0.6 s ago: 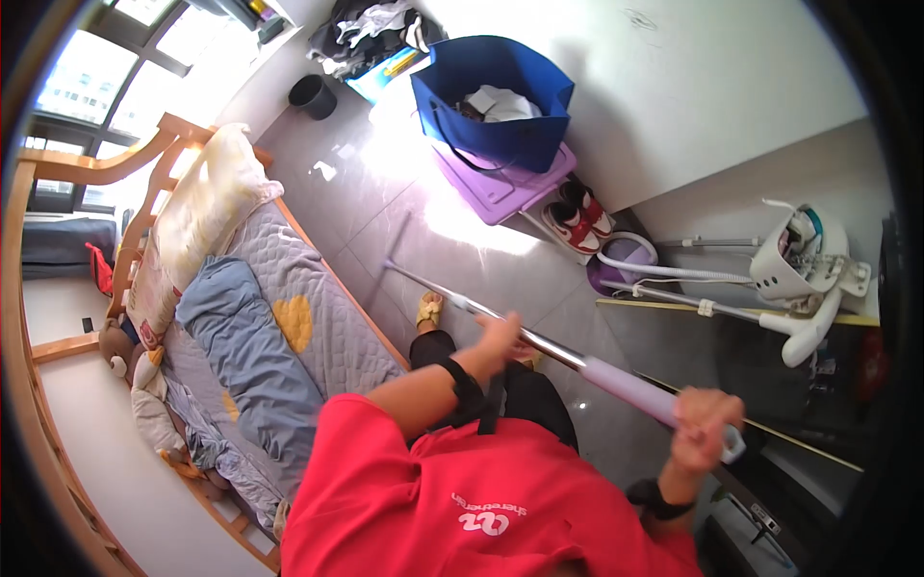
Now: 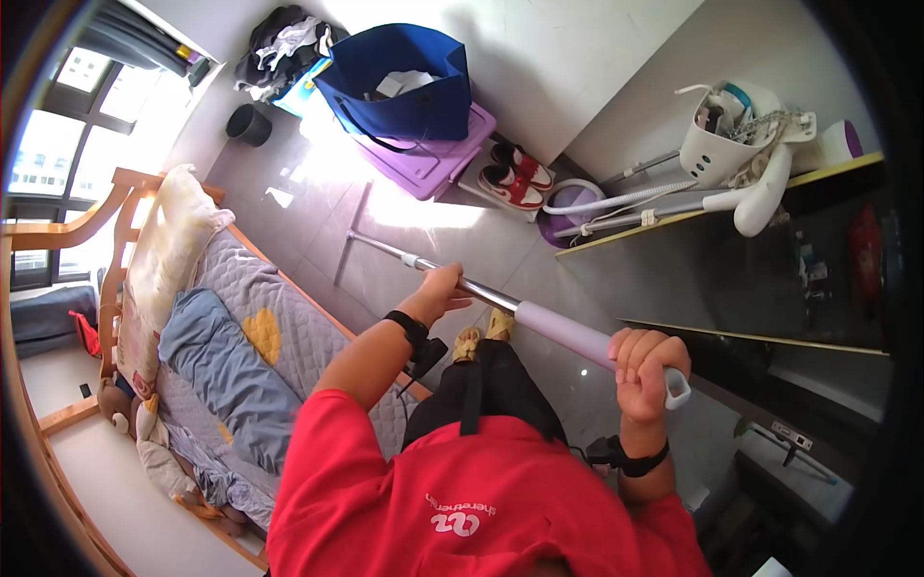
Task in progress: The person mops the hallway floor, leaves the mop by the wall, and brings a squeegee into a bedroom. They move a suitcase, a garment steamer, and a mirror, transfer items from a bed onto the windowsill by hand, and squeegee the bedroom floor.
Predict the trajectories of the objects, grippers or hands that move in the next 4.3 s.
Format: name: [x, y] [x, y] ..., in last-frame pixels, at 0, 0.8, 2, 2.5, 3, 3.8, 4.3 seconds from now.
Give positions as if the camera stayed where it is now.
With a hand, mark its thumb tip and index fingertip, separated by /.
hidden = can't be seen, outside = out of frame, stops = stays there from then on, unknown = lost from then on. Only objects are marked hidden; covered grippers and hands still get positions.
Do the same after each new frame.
long floor squeegee with lilac grip: [476, 290] [578, 403] [662, 422] [658, 355] [710, 422] [653, 420] [717, 458]
left hand: [466, 272]/[467, 280] [536, 371]/[539, 378] [663, 424]/[658, 436] [622, 327]/[617, 334] [694, 408]/[689, 418] [627, 383]/[620, 384] [689, 421]/[687, 419]
right hand: [650, 373]/[666, 376] [704, 477]/[712, 477] [789, 524]/[780, 530] [791, 424]/[782, 428] [825, 452]/[816, 462] [782, 439]/[776, 443] [789, 500]/[787, 492]

